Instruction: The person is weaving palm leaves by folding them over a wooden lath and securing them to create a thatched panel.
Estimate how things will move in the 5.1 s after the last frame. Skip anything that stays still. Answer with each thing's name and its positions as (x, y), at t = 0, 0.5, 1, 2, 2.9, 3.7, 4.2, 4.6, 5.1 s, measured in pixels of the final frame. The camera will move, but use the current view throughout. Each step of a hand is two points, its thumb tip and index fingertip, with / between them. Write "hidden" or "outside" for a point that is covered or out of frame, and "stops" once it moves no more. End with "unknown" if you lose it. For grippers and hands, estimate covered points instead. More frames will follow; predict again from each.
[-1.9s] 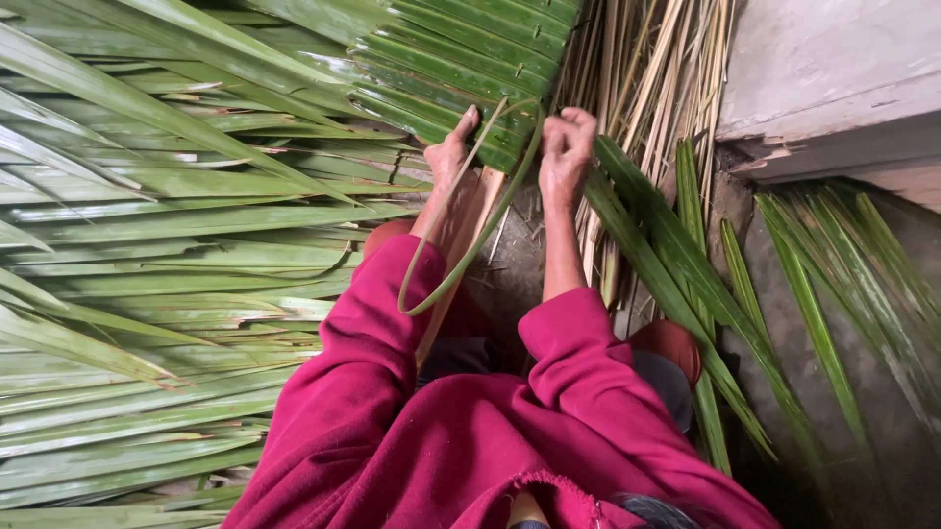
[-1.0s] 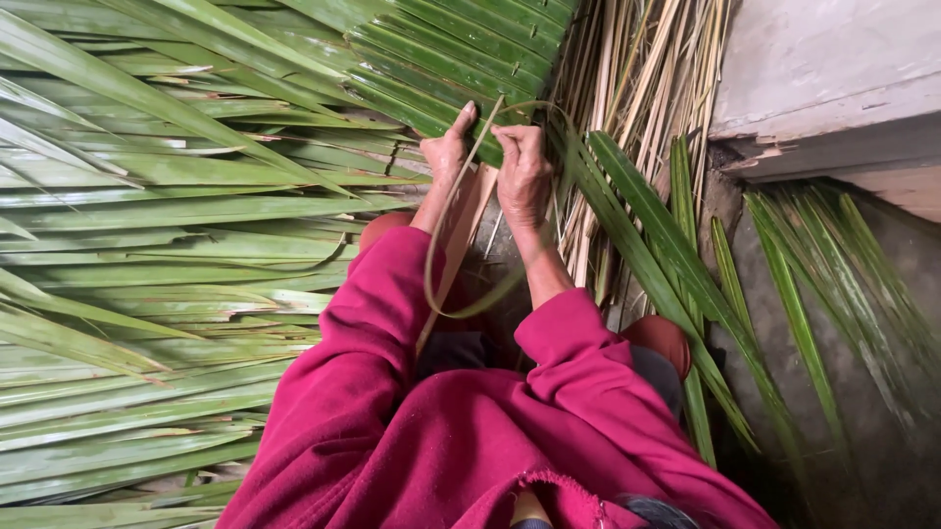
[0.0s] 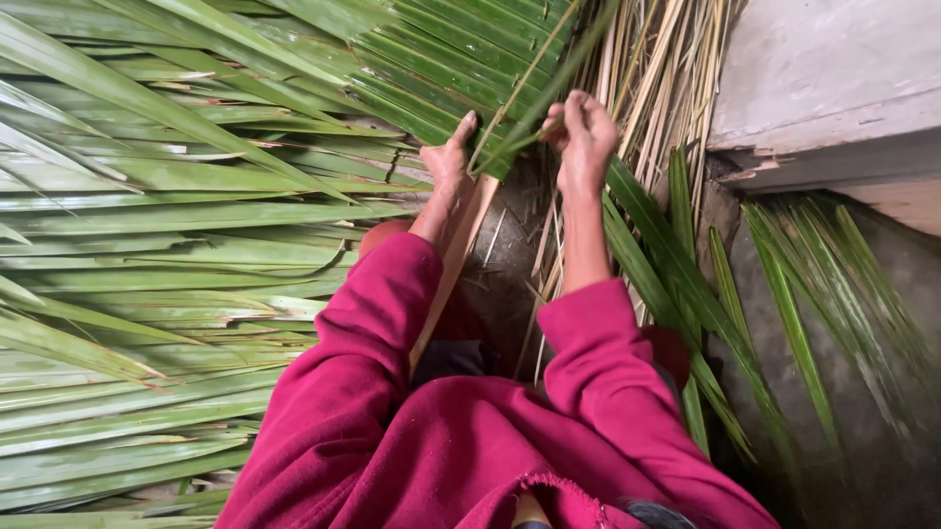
thin green stitching strip: (544, 106) (544, 78) (498, 75) (553, 106) (534, 101) (497, 65) (468, 71) (480, 72) (486, 78)
left hand: (476, 120)/(461, 132) (475, 115)/(475, 134) (478, 117)/(470, 133) (476, 117)/(476, 137) (476, 118)/(476, 127) (476, 115)/(464, 126) (487, 124)/(480, 138) (487, 128)/(479, 137) (482, 133)/(474, 145)
right hand: (572, 103)/(575, 91) (550, 97)/(562, 58) (486, 183)/(505, 182) (526, 73)/(531, 76) (520, 80)/(525, 82) (489, 138)/(499, 144) (485, 139)/(498, 144) (480, 138)/(485, 143) (479, 142)/(487, 151)

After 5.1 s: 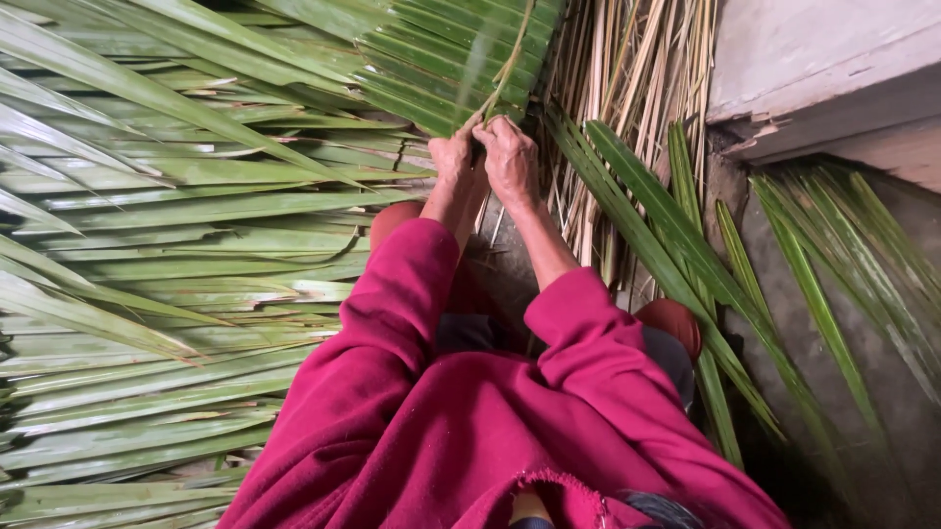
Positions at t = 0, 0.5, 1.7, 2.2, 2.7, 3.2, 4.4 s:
thin green stitching strip: (476, 62) (478, 54) (502, 55) (516, 57) (540, 60) (518, 68) (516, 65)
right hand: (473, 128)/(482, 137) (470, 132)/(479, 139) (469, 136)/(479, 139) (468, 144)/(475, 148) (471, 146)/(477, 144) (468, 147)/(473, 139) (461, 155)/(467, 153)

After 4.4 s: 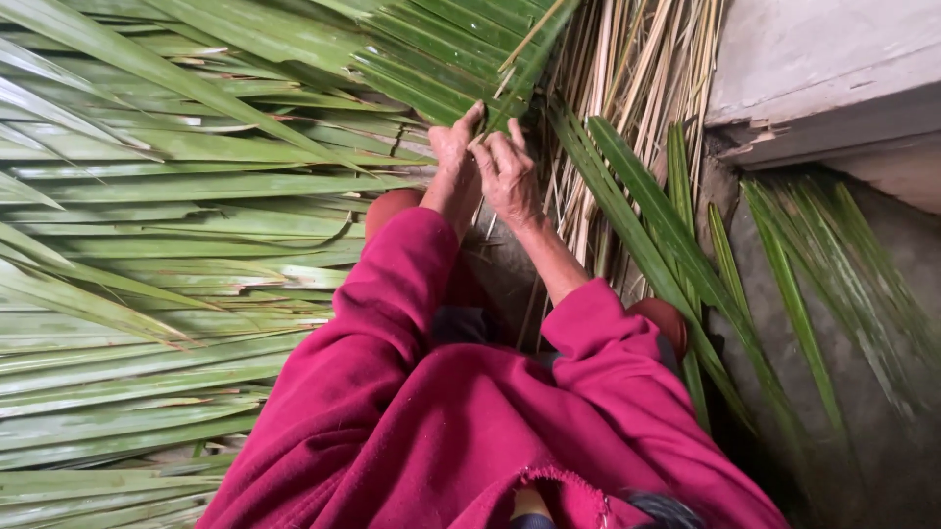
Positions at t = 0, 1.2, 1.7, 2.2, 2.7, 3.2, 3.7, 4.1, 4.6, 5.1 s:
thatched palm leaf panel: (463, 50) (466, 59) (466, 57) (467, 59) (467, 56) (472, 55) (478, 47) (484, 17) (473, 18) (482, 28)
wooden lath: (466, 223) (468, 231) (465, 227) (463, 224) (461, 223) (465, 220) (468, 224) (480, 201) (472, 186) (467, 213)
thin green stitching strip: (529, 66) (549, 69) (533, 76) (528, 77) (516, 75) (508, 72) (537, 58) stops
long green palm leaf: (676, 238) (676, 238) (676, 238) (676, 238) (676, 238) (676, 238) (676, 238) (676, 238) (676, 238) (693, 259)
left hand: (483, 111)/(472, 132) (492, 112)/(480, 130) (493, 111)/(479, 128) (483, 112)/(484, 116) (485, 110)/(484, 116) (484, 108)/(485, 119) (486, 102)/(481, 117) (501, 54)/(505, 54) (487, 55)/(492, 65) (449, 83)/(451, 99)
right hand: (469, 153)/(475, 151) (481, 146)/(477, 157) (470, 164)/(471, 175) (469, 171)/(476, 182) (470, 177)/(478, 190) (468, 184)/(479, 191) (474, 191)/(481, 169) (493, 164)/(499, 131) (484, 156)/(492, 122) (648, 204)/(672, 173)

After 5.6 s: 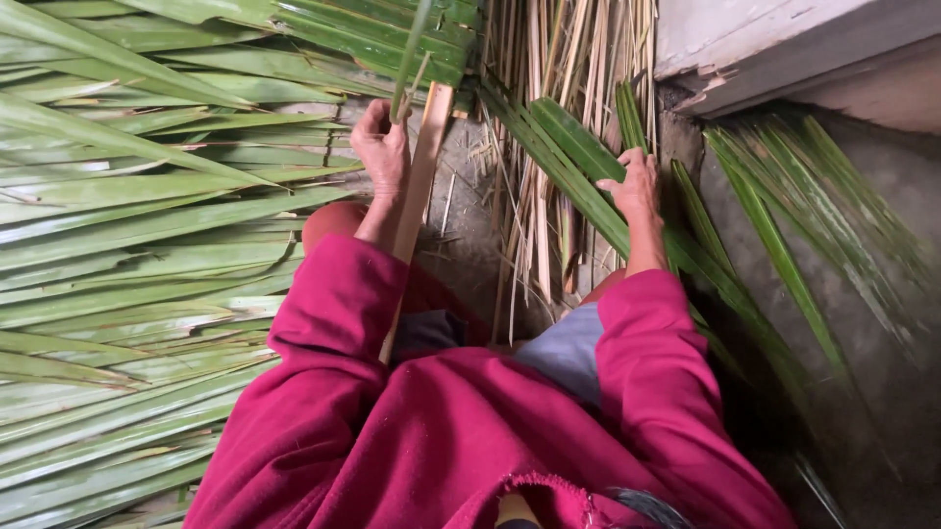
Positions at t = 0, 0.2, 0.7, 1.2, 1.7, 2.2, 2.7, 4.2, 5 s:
long green palm leaf: (662, 235) (657, 197) (646, 174) (632, 146) (632, 144) (592, 202) (582, 174) (593, 170) (623, 191)
long green palm leaf: (603, 220) (603, 220) (603, 220) (603, 220) (579, 195) (580, 215) (573, 206) (579, 207) (599, 206)
left hand: (404, 101)/(409, 113) (401, 100)/(410, 117) (393, 110)/(409, 132) (557, 171)/(532, 139) (532, 128)/(532, 123) (543, 130)/(518, 121) (546, 132)/(526, 127) (542, 149)/(542, 140) (531, 145)/(530, 148)
right hand: (607, 182)/(625, 162) (634, 169)/(658, 153) (631, 173)/(657, 156) (608, 161)/(631, 140) (608, 143)/(629, 113) (558, 172)/(559, 151) (592, 142)/(588, 136) (589, 135)/(578, 122) (568, 134)/(553, 127)

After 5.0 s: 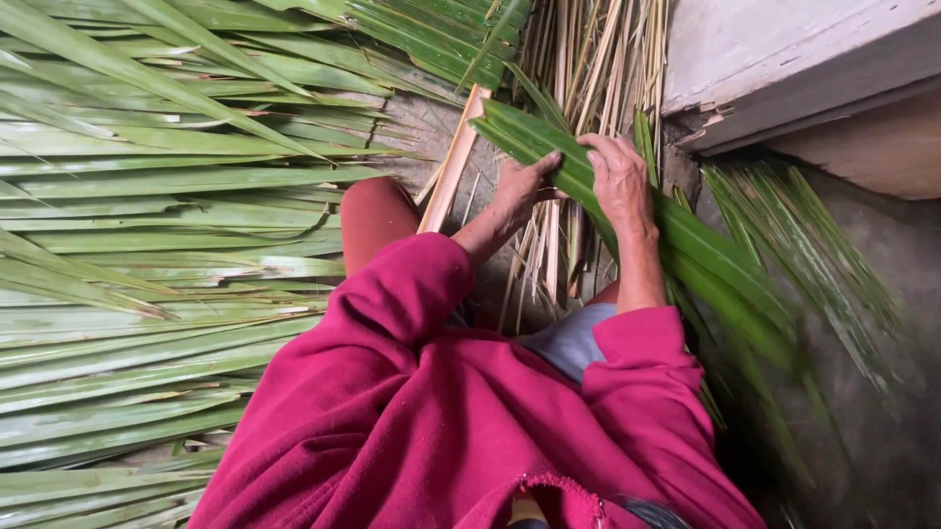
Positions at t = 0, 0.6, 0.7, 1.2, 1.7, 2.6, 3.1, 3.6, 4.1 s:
long green palm leaf: (647, 209) (527, 144) (523, 141) (514, 128) (509, 130) (507, 139) (509, 145) stops
long green palm leaf: (625, 220) (516, 155) (512, 152) (504, 141) (500, 145) (498, 152) stops
left hand: (557, 154)/(554, 157) (413, 92)/(419, 99) (411, 86)/(415, 95) (400, 76)/(387, 90) (408, 81)/(398, 95) (426, 91)/(425, 109) (453, 112)/(450, 130) (449, 108)/(450, 119) (446, 108)/(442, 117)
right hand: (596, 148)/(582, 139) (499, 128)/(497, 109) (498, 123)/(496, 105) (500, 112)/(513, 114) (487, 114)/(506, 133) (469, 99)/(493, 118) (470, 109)/(489, 124) (464, 102)/(490, 119) (466, 107)/(484, 124)

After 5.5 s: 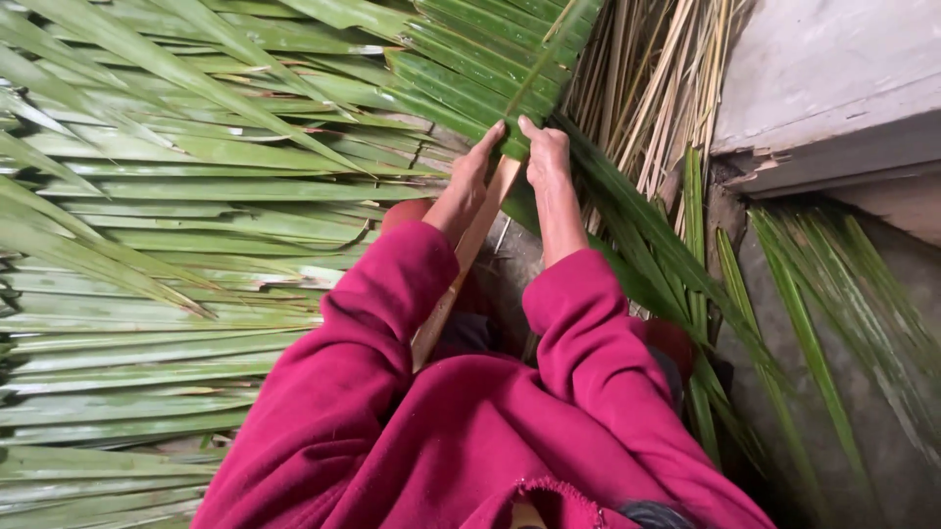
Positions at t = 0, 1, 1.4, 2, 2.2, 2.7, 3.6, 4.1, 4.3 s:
long green palm leaf: (507, 125) (463, 111) (457, 116) (464, 94) (466, 81) (470, 91) (464, 74) stops
long green palm leaf: (503, 141) (457, 132) (456, 139) (461, 114) (461, 104) (463, 112) (454, 94) stops
left hand: (504, 117)/(495, 141) (434, 96)/(436, 109) (431, 107)/(442, 135) (439, 78)/(427, 110) (440, 70)/(427, 100) (445, 72)/(428, 100) (501, 96)/(502, 107) (503, 96)/(498, 116) (503, 96)/(499, 116)
right hand: (516, 119)/(525, 130) (512, 131)/(511, 138) (536, 129)/(527, 125) (538, 119)/(531, 117) (535, 121)/(529, 119) (525, 109)/(525, 112) (528, 97)/(534, 105) stops

